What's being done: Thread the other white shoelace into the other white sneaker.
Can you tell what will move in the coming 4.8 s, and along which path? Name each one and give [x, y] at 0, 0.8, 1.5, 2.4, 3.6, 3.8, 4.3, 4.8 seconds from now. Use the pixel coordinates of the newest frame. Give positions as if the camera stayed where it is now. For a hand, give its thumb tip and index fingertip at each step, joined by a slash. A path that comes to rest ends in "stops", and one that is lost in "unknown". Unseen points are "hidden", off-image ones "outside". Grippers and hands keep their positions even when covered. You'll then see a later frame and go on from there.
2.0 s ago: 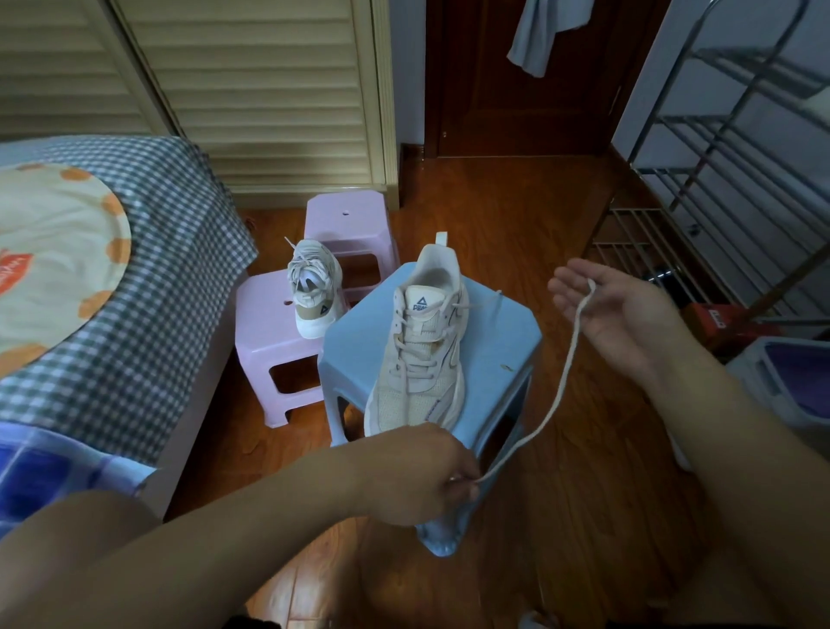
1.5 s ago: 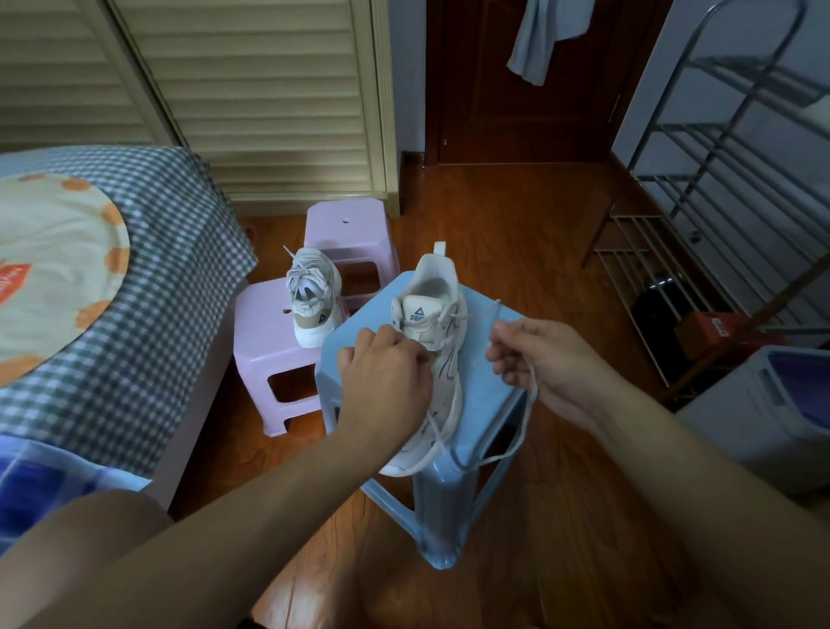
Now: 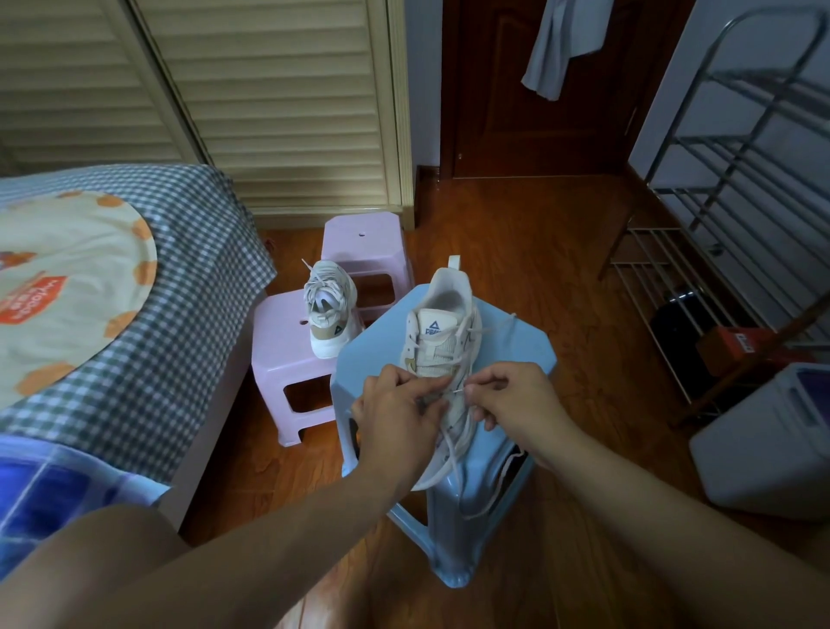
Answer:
white shoelace: [460, 454] [466, 448] [467, 435] [425, 374] [422, 374] [418, 373] [415, 366] [409, 365]
white sneaker with blue tongue logo: [445, 374] [445, 372] [451, 387] [436, 387] [430, 388] [427, 387] [423, 389] [416, 390]
left hand: [443, 395]/[449, 370] [446, 385]/[464, 366] [447, 373]/[450, 370] [326, 304]/[338, 316] [379, 353]/[386, 368] [388, 359]/[387, 379] [388, 352]/[394, 366] [399, 353]/[403, 366]
right hand: [468, 389]/[465, 389] [472, 367]/[464, 375] [463, 359]/[464, 354] [480, 377]/[442, 345] [463, 358]/[442, 338] [444, 371]/[428, 355] [434, 362]/[421, 342] [418, 351]/[413, 344]

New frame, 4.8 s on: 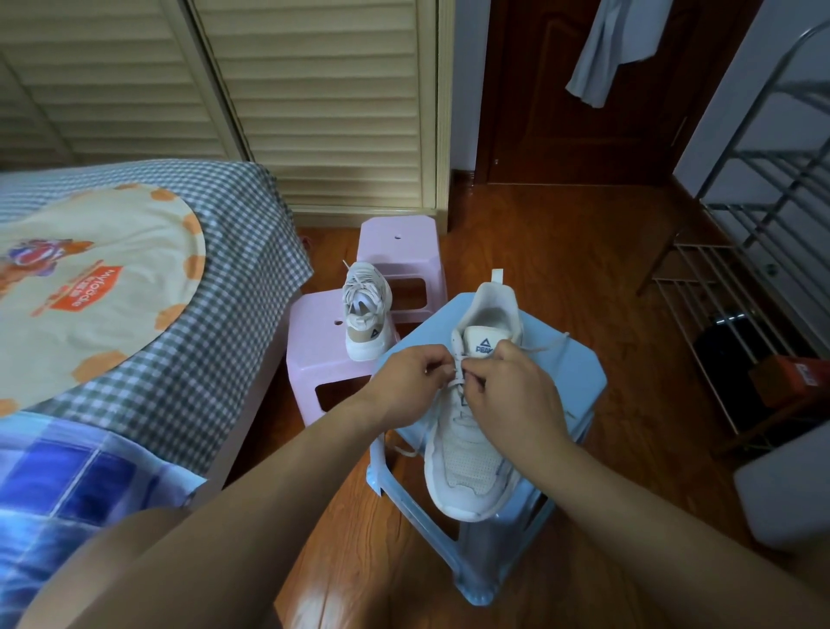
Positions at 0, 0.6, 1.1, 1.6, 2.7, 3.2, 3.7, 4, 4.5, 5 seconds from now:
white shoelace: [458, 379] [488, 360] [493, 389] [501, 375] [482, 393] stops
white sneaker with blue tongue logo: [463, 405] [476, 399] [480, 399] [481, 401] [488, 422] [480, 407] stops
left hand: [447, 365]/[451, 379] [445, 379]/[475, 348] [480, 418]/[476, 347] [478, 418]/[470, 345] [485, 365]/[512, 383] [464, 371]/[461, 375] [467, 364]/[465, 374] [470, 367]/[472, 362] [461, 365]/[469, 361] [467, 369]/[474, 358]
right hand: [469, 364]/[462, 357] [619, 339]/[607, 331] [527, 407]/[542, 425] [665, 386]/[687, 403] [484, 379]/[469, 371] [500, 372]/[516, 359] [496, 374]/[509, 359] [491, 372]/[523, 352] [491, 372]/[514, 350] [490, 372]/[512, 353]

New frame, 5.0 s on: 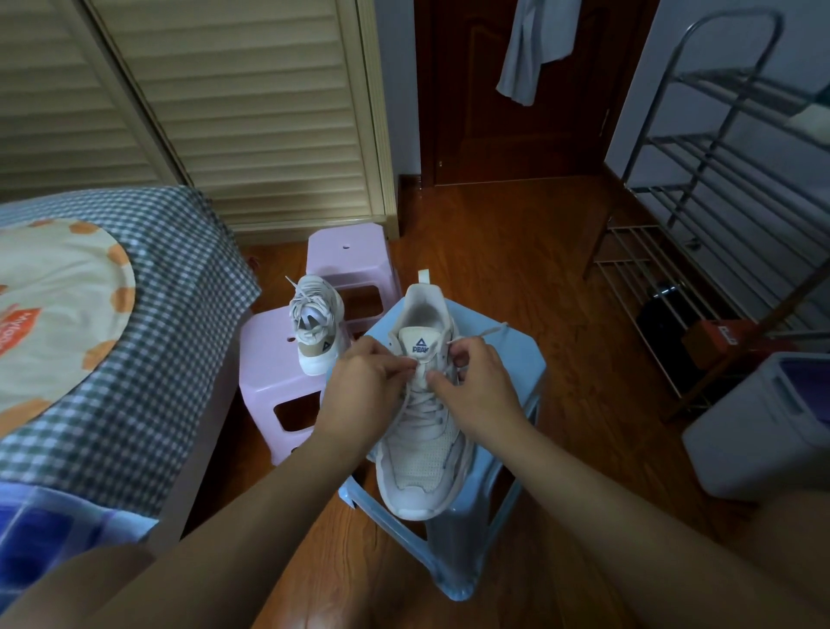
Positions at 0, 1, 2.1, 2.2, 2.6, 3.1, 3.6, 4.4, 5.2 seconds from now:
white shoelace: [420, 386] [422, 386] [449, 366] [450, 367] [448, 376] [454, 357] [455, 357] [446, 372] [384, 356]
white sneaker with blue tongue logo: [421, 406] [422, 407] [426, 407] [427, 409] [428, 407] [439, 408] [435, 409] [435, 410] [422, 404]
left hand: [406, 370]/[411, 358] [403, 369]/[413, 363] [427, 380]/[412, 366] [433, 396]/[412, 367] [432, 404]/[412, 368] [432, 352]/[434, 346] [436, 350]/[436, 327] [429, 350]/[435, 347] [90, 261]/[94, 255]
right hand: [428, 370]/[448, 349] [437, 376]/[435, 366] [656, 334]/[648, 332] [633, 322]/[633, 318] [640, 310]/[655, 286] [464, 354]/[465, 355] [463, 353]/[459, 362] [460, 351]/[446, 314] [484, 361]/[443, 322]

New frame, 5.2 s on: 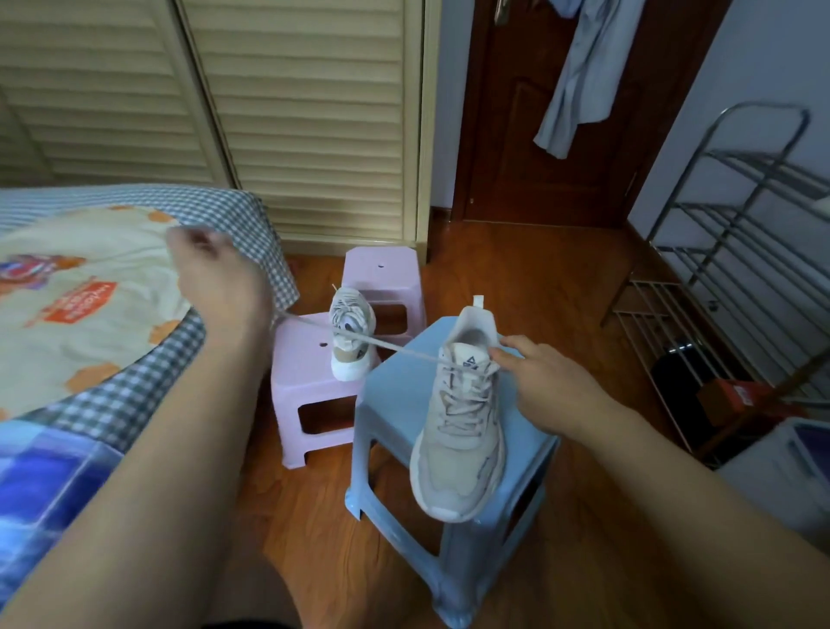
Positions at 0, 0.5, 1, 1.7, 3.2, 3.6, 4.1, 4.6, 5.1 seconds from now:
white shoelace: [441, 363] [434, 361] [471, 383] [443, 391] [428, 366] [440, 387] [448, 391] [444, 390] [457, 398]
white sneaker with blue tongue logo: [462, 415] [440, 414] [440, 414] [439, 416] [441, 418] [443, 418] [443, 418] [439, 415] [454, 417]
left hand: [213, 246]/[219, 241] [437, 294]/[442, 299] [472, 303]/[477, 298] [427, 359]/[431, 356] [326, 296]/[333, 291] [266, 278]/[258, 274] [424, 352]/[427, 351] [421, 360]/[415, 364] [446, 365]/[429, 373]
right hand: [526, 381]/[489, 342] [450, 320]/[433, 301] [473, 301]/[455, 315] [464, 351]/[455, 352] [441, 346]/[431, 359] [516, 329]/[511, 359] [512, 352]/[497, 362] [475, 357]/[475, 368] [478, 365]/[477, 377]

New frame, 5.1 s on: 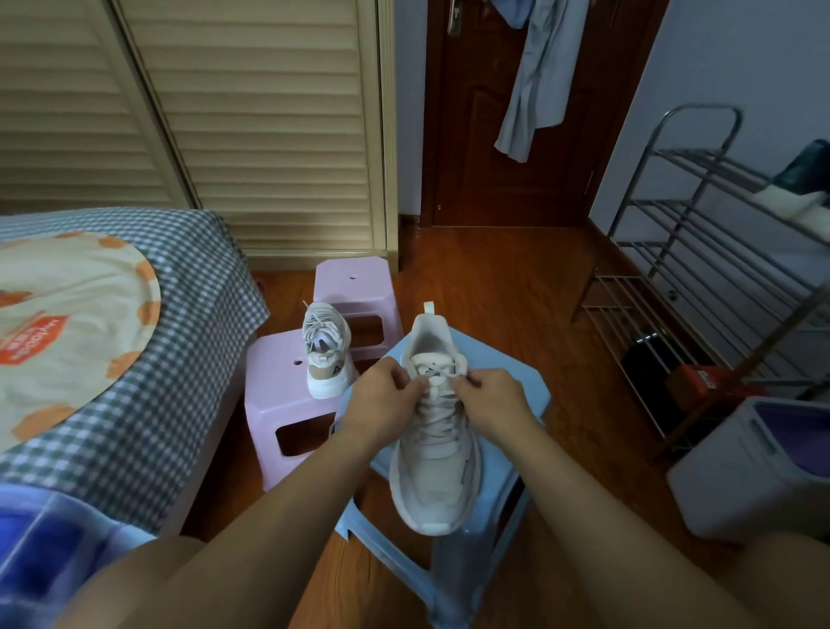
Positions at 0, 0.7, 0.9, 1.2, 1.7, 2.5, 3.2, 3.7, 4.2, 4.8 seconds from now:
white shoelace: [436, 409] [436, 397] [439, 403] [438, 406] [435, 397] [433, 395] [432, 401] [432, 396] [431, 398] [431, 378]
left hand: [423, 376]/[406, 386] [425, 397]/[409, 395] [427, 385]/[411, 393] [410, 385]/[404, 394] [422, 407]/[402, 414] [424, 395]/[404, 406] [420, 417]/[406, 425] [389, 362]/[400, 360] [369, 355]/[383, 348] [439, 328]/[447, 358]
right hand: [455, 373]/[454, 385] [457, 393]/[455, 411] [451, 384]/[446, 396] [463, 386]/[456, 401] [448, 410]/[448, 419] [445, 399]/[450, 416] [442, 422]/[451, 422] [479, 359]/[468, 359] [491, 353]/[479, 359] [437, 312]/[447, 340]

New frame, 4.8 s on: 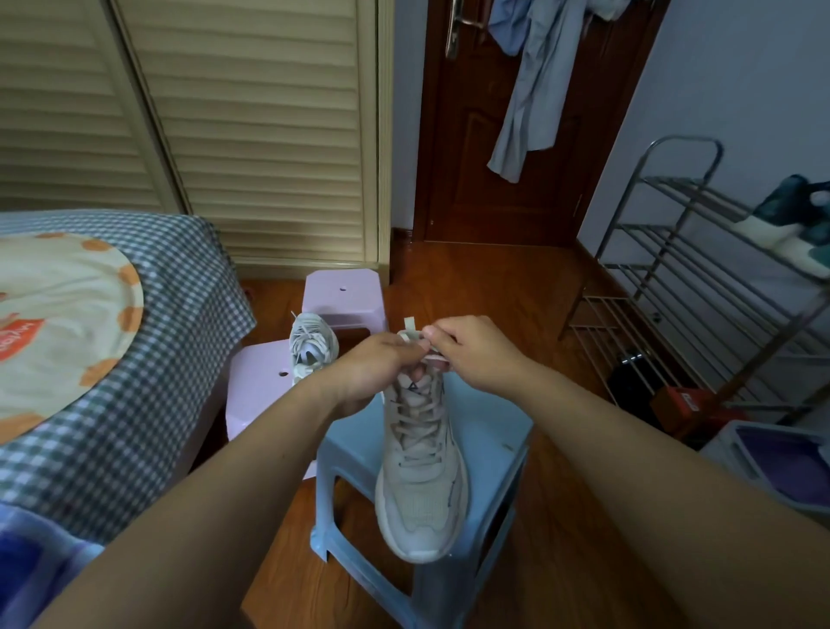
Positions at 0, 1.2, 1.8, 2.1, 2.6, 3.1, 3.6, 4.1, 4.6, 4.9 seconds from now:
white shoelace: [419, 396] [423, 400] [425, 390] [424, 388] [421, 387] [422, 388] [424, 373] [424, 379] [414, 379] [414, 387]
left hand: [429, 345]/[436, 375] [355, 384]/[370, 378] [437, 354]/[448, 364] [430, 347]/[427, 381] [418, 375]/[418, 370] [401, 363]/[385, 372] [423, 355]/[438, 356] [419, 341]/[429, 363] [396, 339]/[415, 362] [399, 373]/[412, 365]
right hand: [427, 329]/[436, 357] [510, 369]/[499, 365] [423, 314]/[412, 329] [441, 329]/[457, 361] [428, 376]/[423, 381] [461, 354]/[459, 363] [434, 333]/[432, 331] [481, 341]/[469, 344] [415, 372]/[409, 377] [412, 368]/[407, 368]

